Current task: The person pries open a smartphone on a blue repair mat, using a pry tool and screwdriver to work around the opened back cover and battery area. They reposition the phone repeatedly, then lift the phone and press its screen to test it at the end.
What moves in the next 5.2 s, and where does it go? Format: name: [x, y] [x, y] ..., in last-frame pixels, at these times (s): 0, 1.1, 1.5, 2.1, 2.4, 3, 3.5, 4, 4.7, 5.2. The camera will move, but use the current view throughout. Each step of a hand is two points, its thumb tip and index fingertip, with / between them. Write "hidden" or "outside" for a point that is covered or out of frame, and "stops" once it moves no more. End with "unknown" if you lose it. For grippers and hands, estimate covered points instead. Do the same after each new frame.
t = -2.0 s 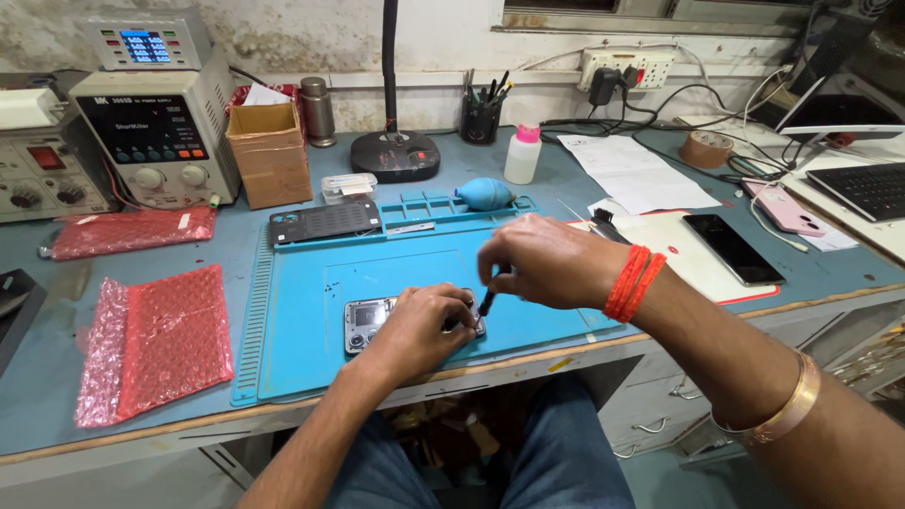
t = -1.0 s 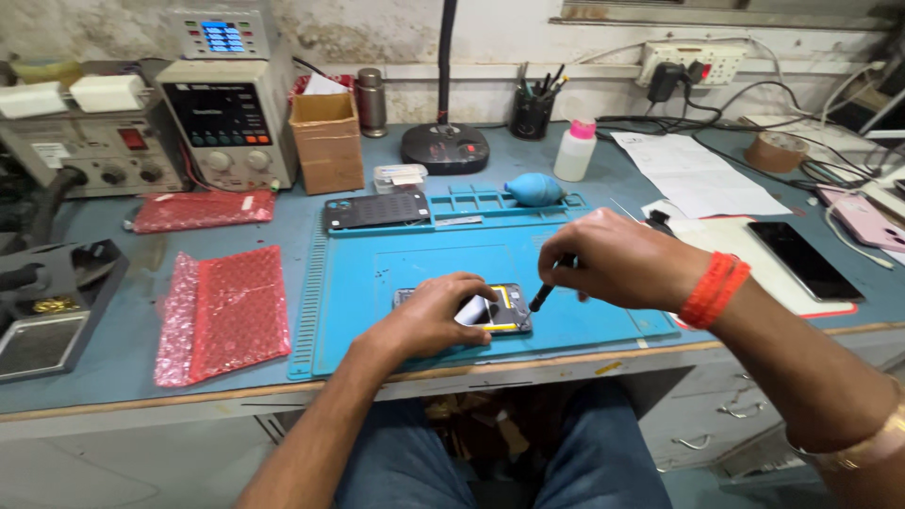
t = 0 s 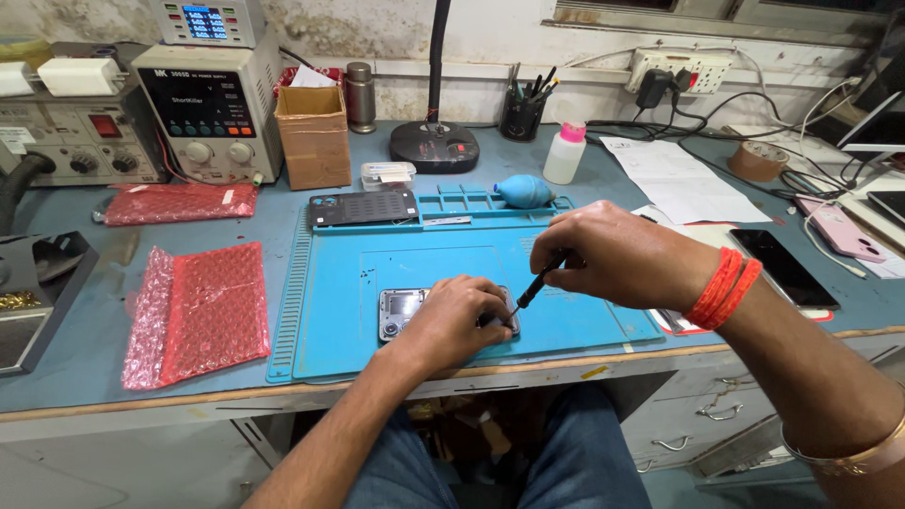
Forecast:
left hand: [507, 337]/[510, 325] [380, 270]/[378, 267] [376, 276]/[376, 272] [389, 268]/[391, 262] [479, 328]/[477, 294] [486, 354]/[489, 308] [488, 349]/[493, 307] [489, 347]/[493, 306] [495, 350]/[503, 302] [497, 350]/[505, 307]
right hand: [551, 282]/[535, 268] [541, 279]/[549, 277] [547, 289]/[529, 275] [533, 279]/[560, 281] [535, 294]/[539, 291] [544, 285]/[579, 294] [528, 303]/[526, 300] [543, 285]/[579, 293] [553, 290]/[564, 291] [541, 293]/[551, 289]

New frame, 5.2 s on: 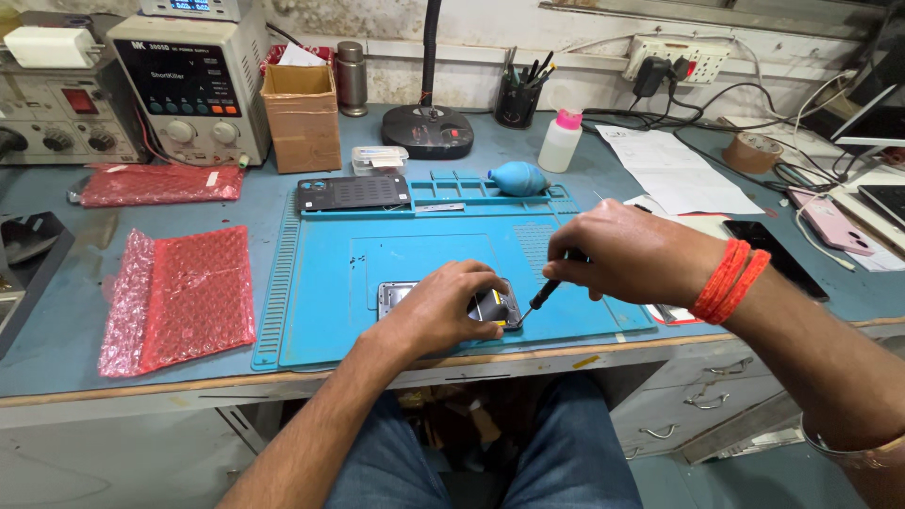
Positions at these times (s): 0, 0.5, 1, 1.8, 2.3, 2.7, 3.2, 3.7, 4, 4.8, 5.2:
black precision screwdriver: [549, 286] [548, 284] [546, 279] [558, 262] [543, 246] [528, 253] [531, 252] [526, 251] stops
left hand: [497, 337]/[505, 292] [506, 336]/[510, 301] [511, 333]/[513, 310] [509, 325]/[503, 321] [389, 260]/[387, 240] [361, 267]/[369, 252] [361, 262]/[370, 250] [353, 254]/[360, 243] [349, 252]/[357, 241] [404, 256]/[403, 242] [405, 258]/[401, 245]
right hand: [545, 277]/[554, 272] [560, 282]/[545, 272] [557, 277]/[545, 266] [569, 256]/[568, 244] [543, 242]/[540, 211] [528, 250]/[518, 197] [525, 247]/[518, 197] [519, 246]/[516, 198] [520, 248]/[510, 194] [510, 258]/[487, 199] [512, 253]/[488, 192]

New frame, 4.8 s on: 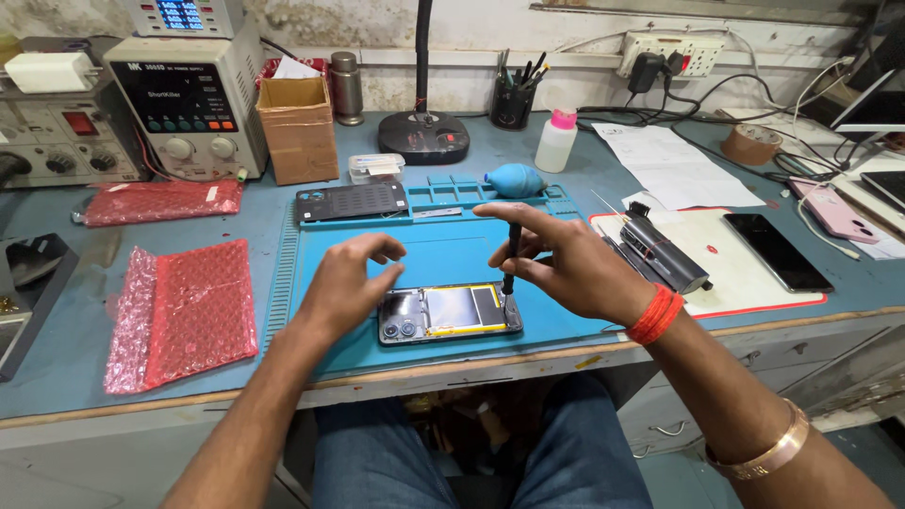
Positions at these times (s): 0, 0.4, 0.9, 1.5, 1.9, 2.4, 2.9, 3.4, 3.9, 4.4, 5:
left hand: [400, 268]/[399, 254] [401, 269]/[396, 256] [401, 272]/[398, 260] [402, 270]/[401, 261] [402, 271]/[400, 263] [401, 271]/[401, 264] [402, 274]/[400, 266] [401, 276]/[401, 266] [402, 274]/[402, 266] [401, 275]/[399, 266] [491, 310]/[495, 293]
right hand: [503, 267]/[478, 209] [504, 262]/[478, 203] [518, 254]/[505, 213] [517, 253]/[509, 227] [514, 250]/[528, 229] [511, 250]/[524, 228] [521, 252]/[525, 230] [509, 266]/[507, 238] [521, 255]/[531, 230] [519, 265]/[512, 236] [518, 261]/[510, 224]

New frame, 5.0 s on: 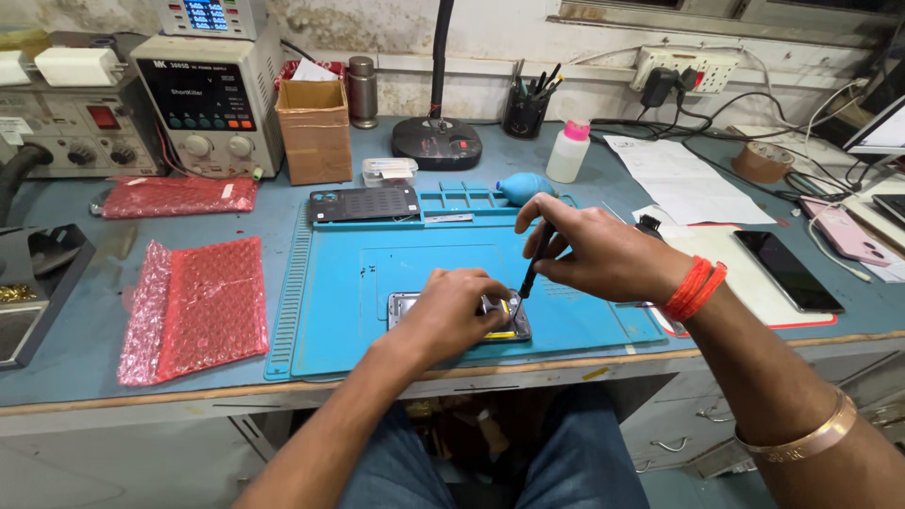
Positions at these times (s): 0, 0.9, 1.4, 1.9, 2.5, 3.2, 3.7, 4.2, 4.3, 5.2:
left hand: [504, 318]/[508, 300] [514, 317]/[509, 314] [468, 301]/[465, 291] [396, 274]/[397, 263] [361, 274]/[365, 264] [367, 286]/[365, 261] [383, 276]/[379, 258] [389, 281]/[385, 263] stops
right hand: [534, 269]/[527, 233] [551, 266]/[558, 239] [544, 265]/[555, 237] [535, 260]/[555, 237] [531, 264]/[543, 238] [538, 264]/[546, 233] [547, 273]/[535, 243] [548, 269]/[550, 250] [549, 269]/[554, 245] [545, 259]/[559, 241]

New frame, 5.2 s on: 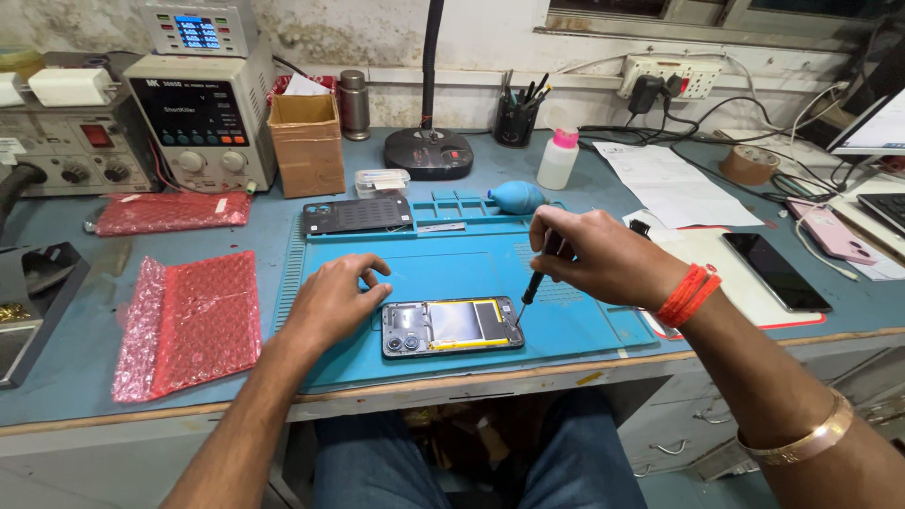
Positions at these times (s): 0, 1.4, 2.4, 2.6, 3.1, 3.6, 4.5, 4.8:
black precision screwdriver: [539, 276] [551, 264] [559, 265] [551, 270] [545, 267] [534, 267] [527, 266] [526, 265]
left hand: [387, 290]/[383, 274] [508, 321]/[507, 318] [518, 319]/[507, 300] [482, 284]/[473, 277] [394, 276]/[380, 268] [368, 283]/[367, 275] [355, 274]/[365, 265] [394, 306]/[392, 277]
right hand: [535, 267]/[548, 250] [554, 261]/[557, 236] [560, 258]/[568, 232] [553, 265]/[561, 239] [540, 260]/[552, 235] [527, 259]/[525, 232] [518, 255]/[526, 233] [522, 252]/[534, 234]

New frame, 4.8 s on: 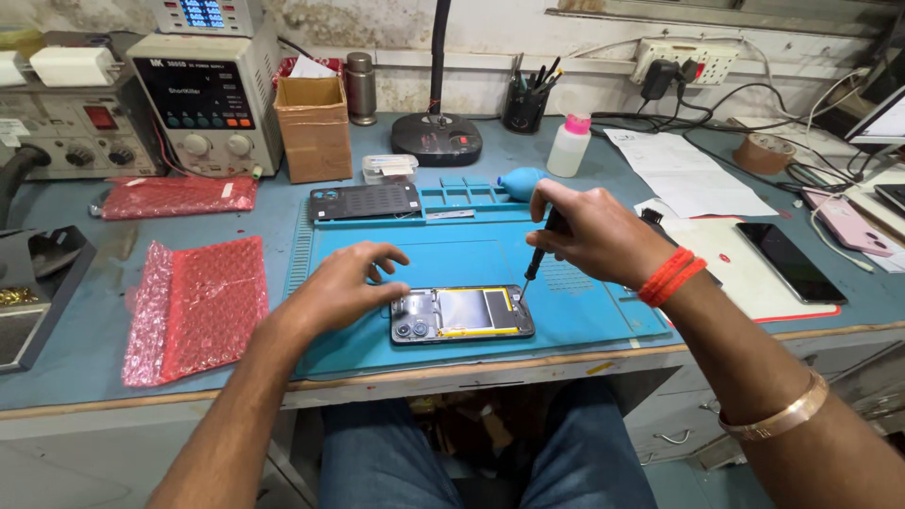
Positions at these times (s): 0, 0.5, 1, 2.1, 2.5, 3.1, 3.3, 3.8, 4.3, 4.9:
left hand: [403, 293]/[402, 264] [413, 346]/[426, 275] [421, 343]/[431, 284] [423, 349]/[426, 284] stops
right hand: [536, 239]/[549, 220] [539, 257]/[540, 229] [558, 246]/[573, 228] [543, 269]/[537, 233] [549, 257]/[556, 229] [550, 261]/[547, 233] [550, 262]/[546, 233] [544, 260]/[547, 233] [532, 254]/[545, 232] [539, 256]/[550, 233]

